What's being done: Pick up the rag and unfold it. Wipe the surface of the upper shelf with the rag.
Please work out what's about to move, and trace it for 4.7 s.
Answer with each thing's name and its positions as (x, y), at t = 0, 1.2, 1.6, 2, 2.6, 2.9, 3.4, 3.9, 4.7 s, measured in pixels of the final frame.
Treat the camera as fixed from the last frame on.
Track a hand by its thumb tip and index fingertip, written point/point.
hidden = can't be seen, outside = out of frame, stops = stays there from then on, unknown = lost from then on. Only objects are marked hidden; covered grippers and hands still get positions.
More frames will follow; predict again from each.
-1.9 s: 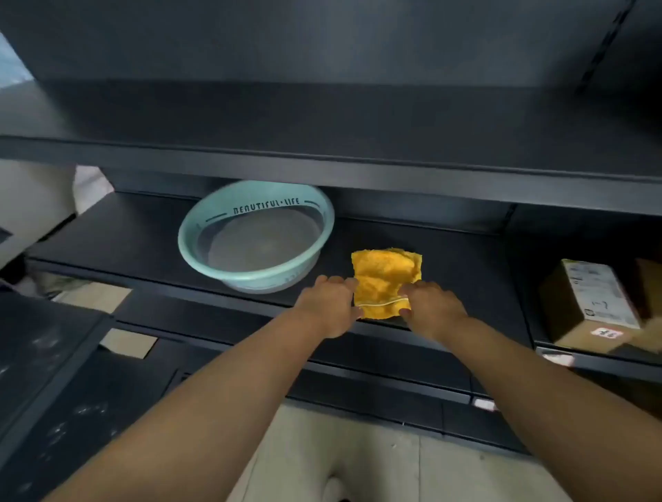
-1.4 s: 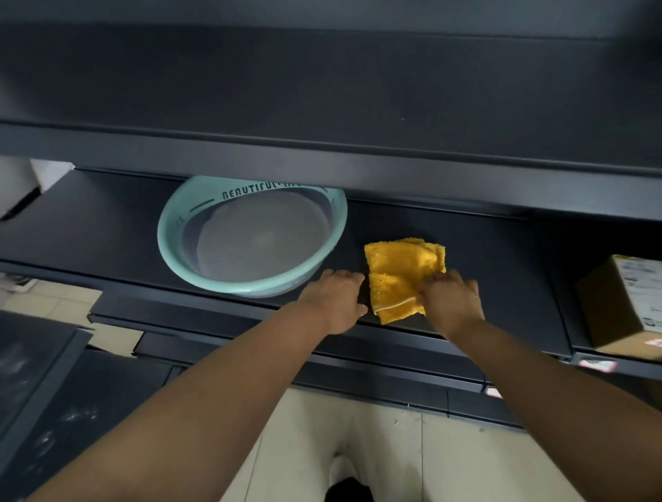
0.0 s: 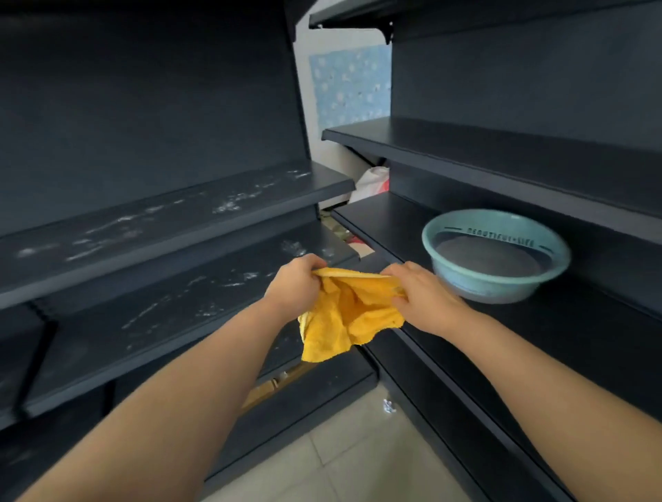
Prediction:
yellow rag: (346, 311) (296, 188) (281, 182) (290, 192) (289, 182) (288, 175) (253, 183) (238, 194) (264, 187)
left hand: (310, 275)/(327, 265) (274, 193)/(278, 181) (288, 184)/(288, 182) (300, 187)/(304, 182) (306, 172)/(311, 167) (304, 164)/(306, 159) (262, 167)/(254, 169) (258, 170)/(243, 177) (179, 213)/(182, 212)
right hand: (394, 292)/(381, 276) (331, 178)/(313, 182) (326, 179)/(305, 174) (330, 177)/(321, 171) (326, 173)/(317, 177) (323, 170)/(313, 173) (308, 176)/(301, 176) (315, 172)/(302, 170) (245, 193)/(258, 180)

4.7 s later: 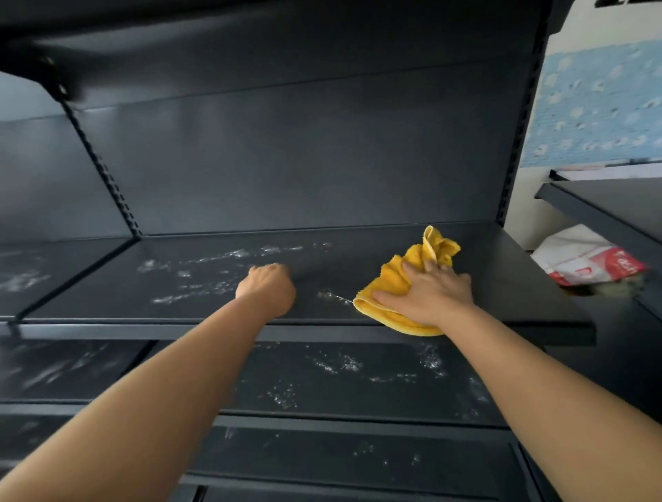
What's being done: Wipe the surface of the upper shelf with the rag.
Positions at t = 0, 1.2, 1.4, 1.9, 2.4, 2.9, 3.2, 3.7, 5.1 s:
yellow rag: (405, 282) (394, 261) (396, 245) (361, 237) (263, 247) (233, 258) (241, 270) (302, 282) (105, 289)
left hand: (275, 287)/(285, 279) (297, 260)/(314, 257) (301, 243)/(320, 238) (232, 247)/(244, 240) (129, 273)/(136, 266) (117, 272)/(121, 255) (158, 279)/(170, 261) (184, 289)/(194, 265) (50, 294)/(65, 300)
right hand: (370, 291)/(403, 260) (386, 262)/(400, 263) (387, 243)/(397, 243) (351, 235)/(361, 236) (249, 247)/(263, 245) (223, 259)/(240, 260) (230, 274)/(251, 272) (291, 280)/(311, 281) (93, 291)/(110, 290)

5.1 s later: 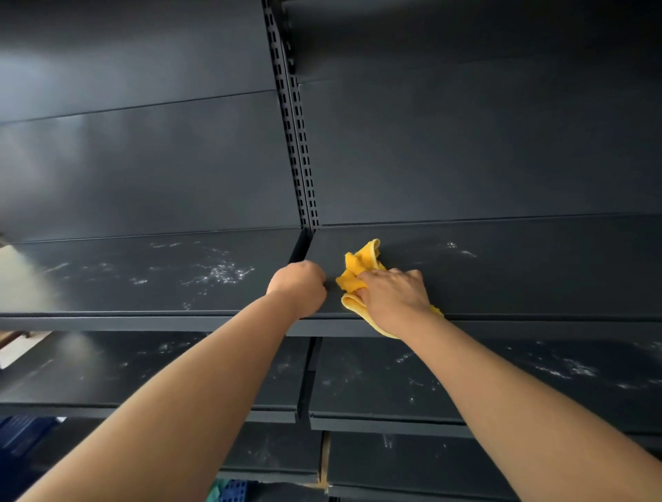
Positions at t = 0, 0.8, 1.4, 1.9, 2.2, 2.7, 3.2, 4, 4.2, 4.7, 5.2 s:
yellow rag: (364, 279) (395, 274) (389, 284) (467, 280) (479, 264) (397, 255) (315, 277) (435, 283) (450, 272) (441, 249) (355, 238)
left hand: (305, 285)/(314, 292) (354, 257)/(367, 262) (355, 243)/(352, 235) (495, 273)/(491, 259) (514, 264)/(497, 252) (426, 242)/(397, 244) (339, 266)/(312, 267) (478, 280)/(448, 260) (491, 267)/(462, 251) (474, 242)/(449, 233) (377, 233)/(357, 226)
right hand: (359, 281)/(362, 281) (404, 251)/(405, 253) (458, 236)/(448, 225) (535, 265)/(512, 251) (555, 256)/(529, 252) (493, 263)/(468, 249) (427, 277)/(403, 267) (513, 268)/(503, 260) (538, 264)/(524, 259) (512, 258)/(497, 255) (415, 257)/(405, 253)

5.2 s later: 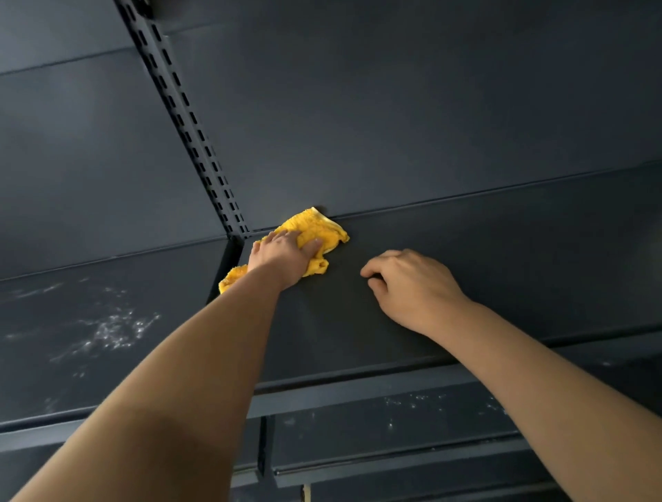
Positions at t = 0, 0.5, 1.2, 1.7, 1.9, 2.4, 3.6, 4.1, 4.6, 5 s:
yellow rag: (295, 246) (268, 280) (281, 366) (157, 372) (162, 351) (131, 350) (167, 278) (91, 294) outside (33, 334)
left hand: (320, 237)/(296, 228) (295, 273)/(271, 270) (293, 369)/(272, 354) (171, 369)/(170, 330) (175, 337)/(177, 308) (29, 339)/(53, 339) (13, 326)/(35, 324) outside outside outside
right hand: (371, 272)/(358, 266) (346, 292)/(334, 288) (371, 353)/(353, 350) (230, 345)/(216, 346) (215, 337)/(208, 332) (71, 346)/(157, 294) (142, 271)/(165, 254) (59, 289)/(90, 269) outside (7, 326)/(33, 307)

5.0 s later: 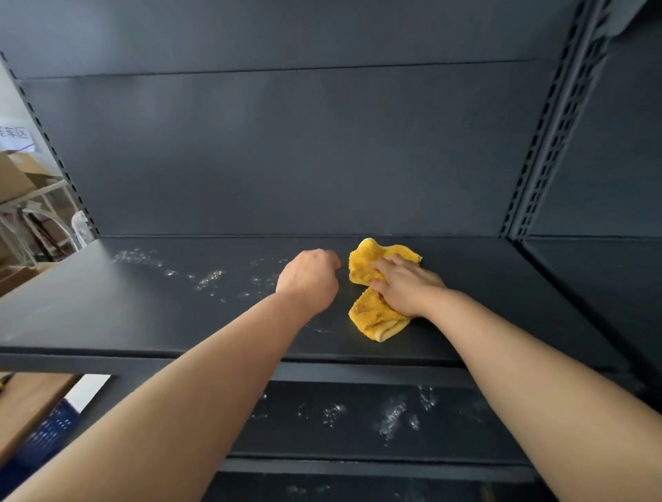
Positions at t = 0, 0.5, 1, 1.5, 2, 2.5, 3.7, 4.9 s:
yellow rag: (380, 288) (500, 317) (469, 330) (327, 321) (246, 333) (311, 297) (247, 268) (211, 294)
left hand: (316, 274)/(335, 264) (364, 298)/(383, 285) (315, 309)/(338, 285) (172, 317)/(192, 310) (143, 317)/(170, 298) (209, 285)/(227, 267) (269, 261)/(272, 258) (243, 301)/(249, 289)
right hand: (371, 275)/(369, 264) (495, 300)/(488, 290) (458, 311)/(456, 299) (307, 304)/(320, 293) (231, 315)/(241, 304) (300, 284)/(309, 275) (304, 272)/(303, 267) (276, 295)/(276, 283)

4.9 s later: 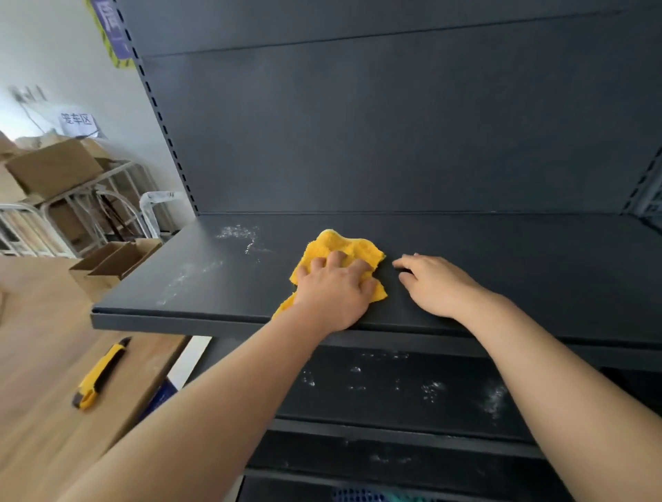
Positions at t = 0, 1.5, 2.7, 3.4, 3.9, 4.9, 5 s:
yellow rag: (335, 269) (222, 238) (263, 294) (511, 337) (498, 315) (400, 282) (389, 275)
left hand: (373, 275)/(368, 265) (239, 226)/(233, 228) (281, 282)/(271, 277) (544, 280)/(542, 292) (496, 236)/(508, 247) (368, 233)/(389, 230) (343, 221)/(365, 214)
right hand: (401, 271)/(392, 259) (261, 263)/(278, 245) (360, 303)/(361, 284) (625, 342)/(593, 321) (569, 312)/(571, 294) (441, 278)/(442, 273) (452, 267)/(443, 263)

